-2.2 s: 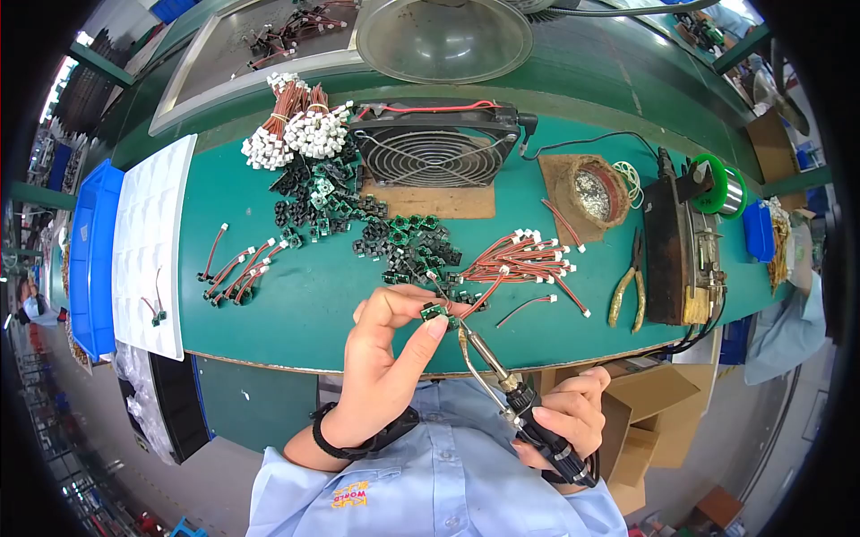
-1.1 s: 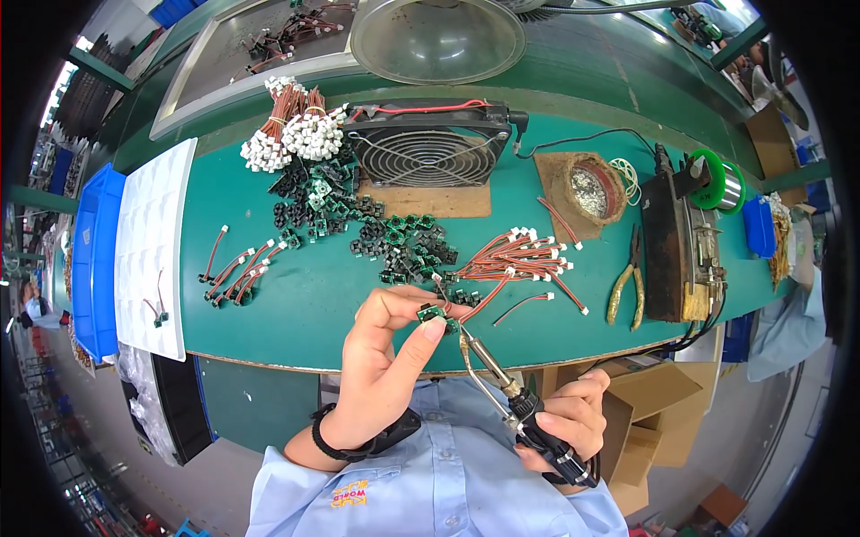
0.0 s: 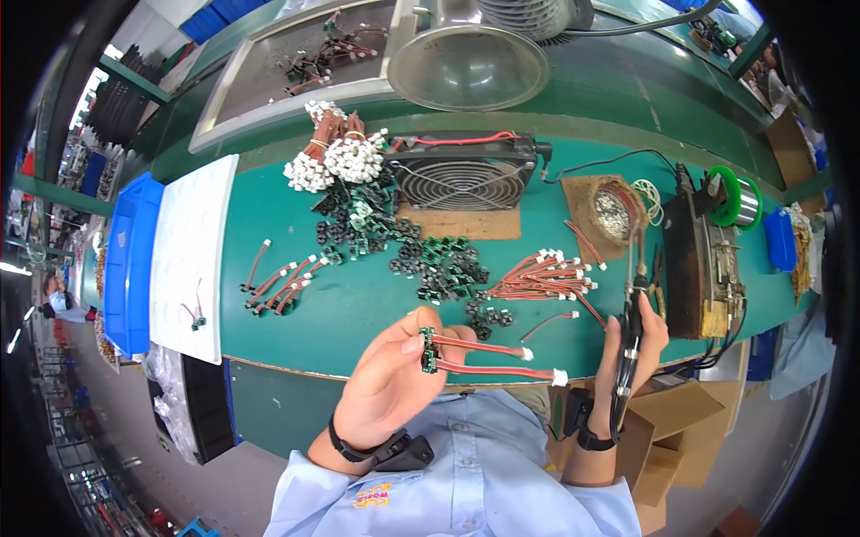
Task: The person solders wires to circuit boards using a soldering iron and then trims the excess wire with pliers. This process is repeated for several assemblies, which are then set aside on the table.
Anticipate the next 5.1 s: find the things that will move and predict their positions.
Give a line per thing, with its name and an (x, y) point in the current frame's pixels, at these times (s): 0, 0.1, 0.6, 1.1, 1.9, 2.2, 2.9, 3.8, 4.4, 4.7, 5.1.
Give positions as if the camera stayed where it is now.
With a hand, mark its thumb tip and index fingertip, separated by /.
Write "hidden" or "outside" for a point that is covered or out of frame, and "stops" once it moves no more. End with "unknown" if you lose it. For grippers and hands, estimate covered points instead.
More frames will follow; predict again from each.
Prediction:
black soldering iron with solder feed tube: (632, 329) (627, 333) (628, 330) (628, 337) (627, 335) (627, 333) (552, 322) (535, 344) (591, 342) (574, 342) (579, 332)
green circuit board with two red leads: (430, 350) (418, 348) (379, 379) (425, 381) (457, 389) (434, 368) (285, 294) stops
thin red-black wire with white connector: (547, 321) (547, 321) (547, 321) (547, 321) (547, 321) (547, 321) (529, 336) (500, 384) hidden hidden hidden
left hand: (414, 341)/(427, 346) (397, 348)/(414, 350) (349, 389)/(380, 377) (417, 377)/(422, 384) (448, 393)/(440, 380) (430, 377)/(427, 363) (340, 332)/(326, 312) (480, 386)/(486, 372) (463, 353)/(450, 344) (461, 335)/(433, 332) (440, 343)/(428, 335)
right hand: (615, 321)/(639, 295) (613, 328)/(638, 304) (614, 334)/(638, 311) (617, 333)/(641, 311) (613, 330)/(638, 310) (607, 329)/(637, 309) (543, 353)/(537, 340) (505, 392)/(518, 370) (537, 380)/(576, 370) (532, 370)/(564, 358) (532, 359)/(567, 345)

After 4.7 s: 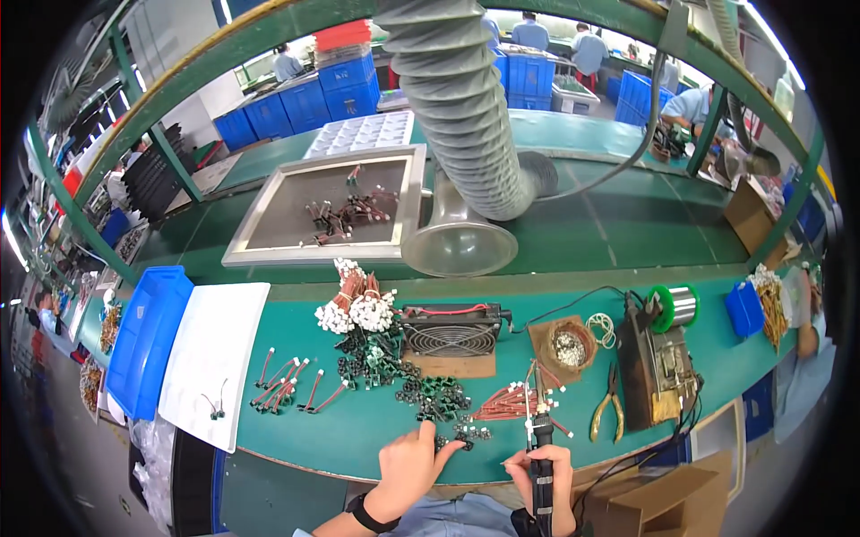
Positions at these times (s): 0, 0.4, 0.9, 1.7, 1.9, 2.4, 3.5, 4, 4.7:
black soldering iron with solder feed tube: (542, 440) (545, 432) (542, 435) (529, 430) (518, 437) (509, 437) stops
left hand: (451, 442)/(428, 439) (434, 448)/(424, 441) (440, 444)/(428, 437) (462, 476)/(480, 455) (462, 479)/(478, 460) (456, 479)/(464, 466) stops
right hand: (509, 466)/(534, 452) (508, 456)/(535, 442) (507, 456)/(534, 443) (490, 475)/(523, 447) (477, 485)/(509, 457) (473, 484)/(502, 457) (471, 486)/(499, 460) (479, 485)/(501, 457) (486, 492)/(498, 458)

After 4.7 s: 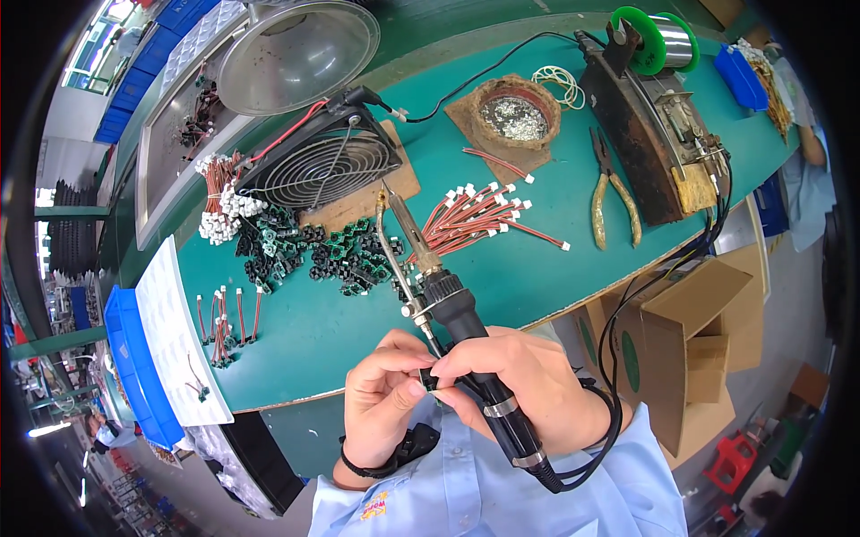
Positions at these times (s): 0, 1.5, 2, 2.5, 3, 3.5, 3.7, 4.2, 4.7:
right hand: (459, 400)/(440, 360) (444, 391)/(463, 366) (446, 389)/(465, 365) (446, 387)/(464, 366) (450, 388)/(463, 365) (459, 396)/(457, 357) stops

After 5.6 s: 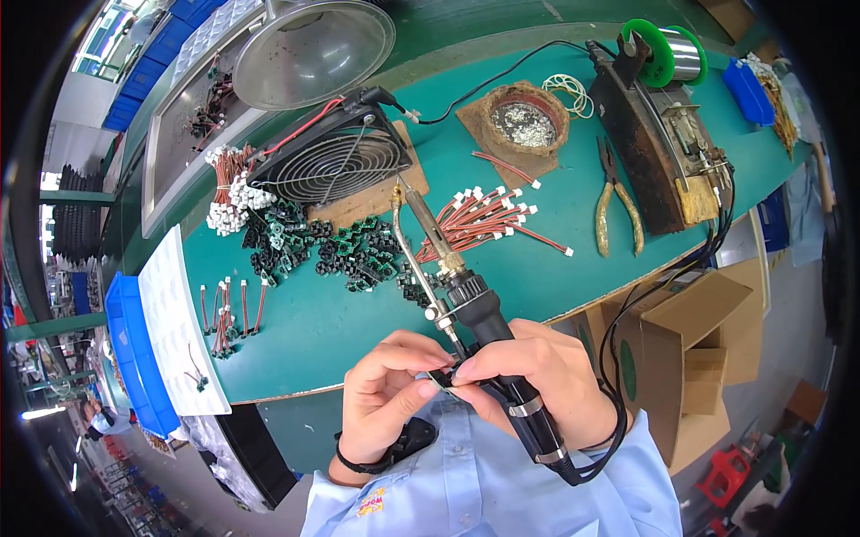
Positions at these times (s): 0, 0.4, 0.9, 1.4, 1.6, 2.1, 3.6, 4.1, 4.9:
black soldering iron with solder feed tube: (478, 310) (473, 312) (478, 311) (529, 273) (580, 239) (524, 369) (517, 371) (518, 375) (609, 342)
small green circuit board: (442, 379) (445, 388) (443, 389) (434, 364) (419, 341) (403, 306) (405, 311) (401, 314) (402, 334)
thin red-black wire with white connector: hidden hidden hidden (476, 339) (469, 309) (432, 264) (440, 271) (436, 270) (447, 293)
left hand: (434, 390)/(433, 368) (434, 398)/(436, 376) (434, 402)/(435, 380) (432, 374)/(420, 359) (406, 341)/(400, 332) (394, 311)/(381, 305) (404, 316)/(389, 309) (399, 318)/(384, 310) (388, 331)/(381, 324)
right hand: (469, 389)/(469, 362) (460, 395)/(475, 368) (466, 391)/(472, 363) (481, 346)/(505, 296) (542, 253)/(567, 214) (523, 411)/(543, 364) (513, 412)/(522, 379) (517, 412)/(523, 382) (577, 400)/(613, 357)

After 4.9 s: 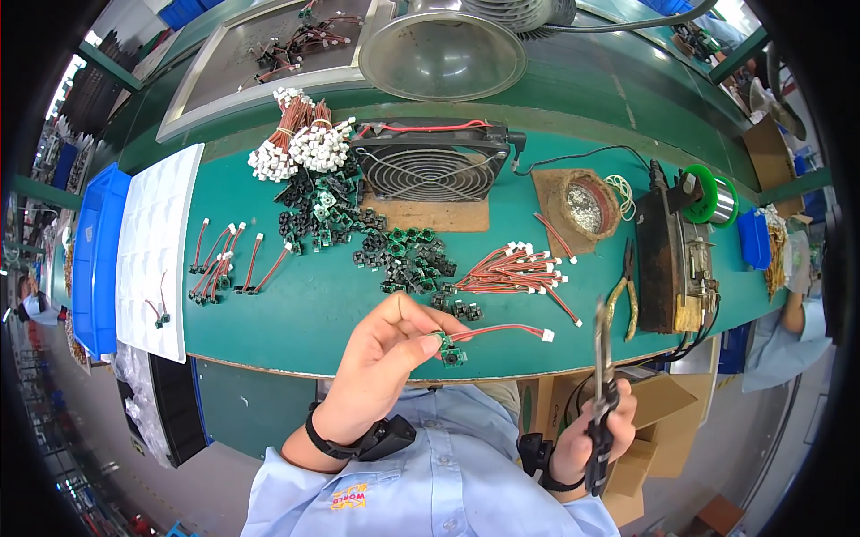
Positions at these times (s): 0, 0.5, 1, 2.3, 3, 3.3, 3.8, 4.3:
black soldering iron with solder feed tube: (603, 400) (587, 298) (600, 305) (550, 330) (524, 330) stops
small green circuit board: (449, 349) (393, 344) (417, 345) (456, 372) stops
thin red-black wire with white connector: (504, 326) (442, 314) (462, 320) (489, 364) (473, 366) stops
red multi-wire lead with white connector: (563, 305) (555, 296) hidden (490, 392) (469, 397) (471, 399) stops
left hand: (437, 342)/(430, 334) (377, 340)/(370, 332) (409, 347)/(400, 337) (451, 371)/(455, 347) (439, 363)/(457, 352) (442, 362)/(460, 353) (441, 366)/(456, 354) (439, 369)/(456, 355)
right hand: (565, 442)/(604, 412) (565, 309)/(574, 296) (553, 311)/(572, 306) (485, 396)/(542, 365) (465, 400)/(511, 373) stops

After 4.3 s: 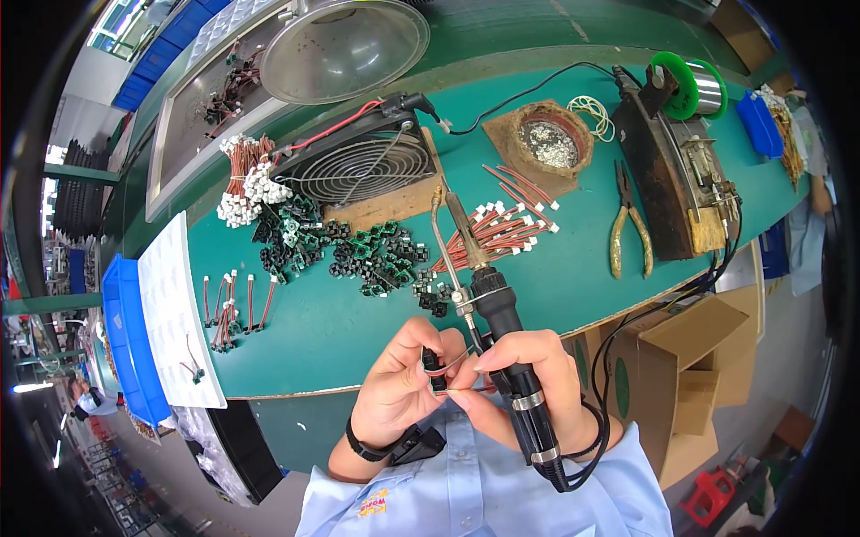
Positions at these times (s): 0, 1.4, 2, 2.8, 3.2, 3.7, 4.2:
black soldering iron with solder feed tube: (496, 305) (577, 289) (519, 388) stops
small green circuit board: (434, 369) (417, 331) (408, 308) (410, 310) stops
thin red-black wire with white connector: (456, 360) (431, 305) (409, 285) stops
red multi-wire lead with white connector: (461, 391) (479, 313) (448, 277) stops
left hand: (416, 366)/(436, 346) (409, 335)/(419, 326) (401, 314)/(400, 299) (404, 319)/(407, 305) (404, 320)/(399, 309) (403, 325)/(396, 312) (404, 325)/(404, 312)
right hand: (454, 394)/(489, 355) (512, 369)/(557, 312) (512, 426)/(521, 399) (511, 430)/(527, 390) (510, 432)/(525, 393) (513, 431)/(525, 400) (516, 429)/(525, 399)

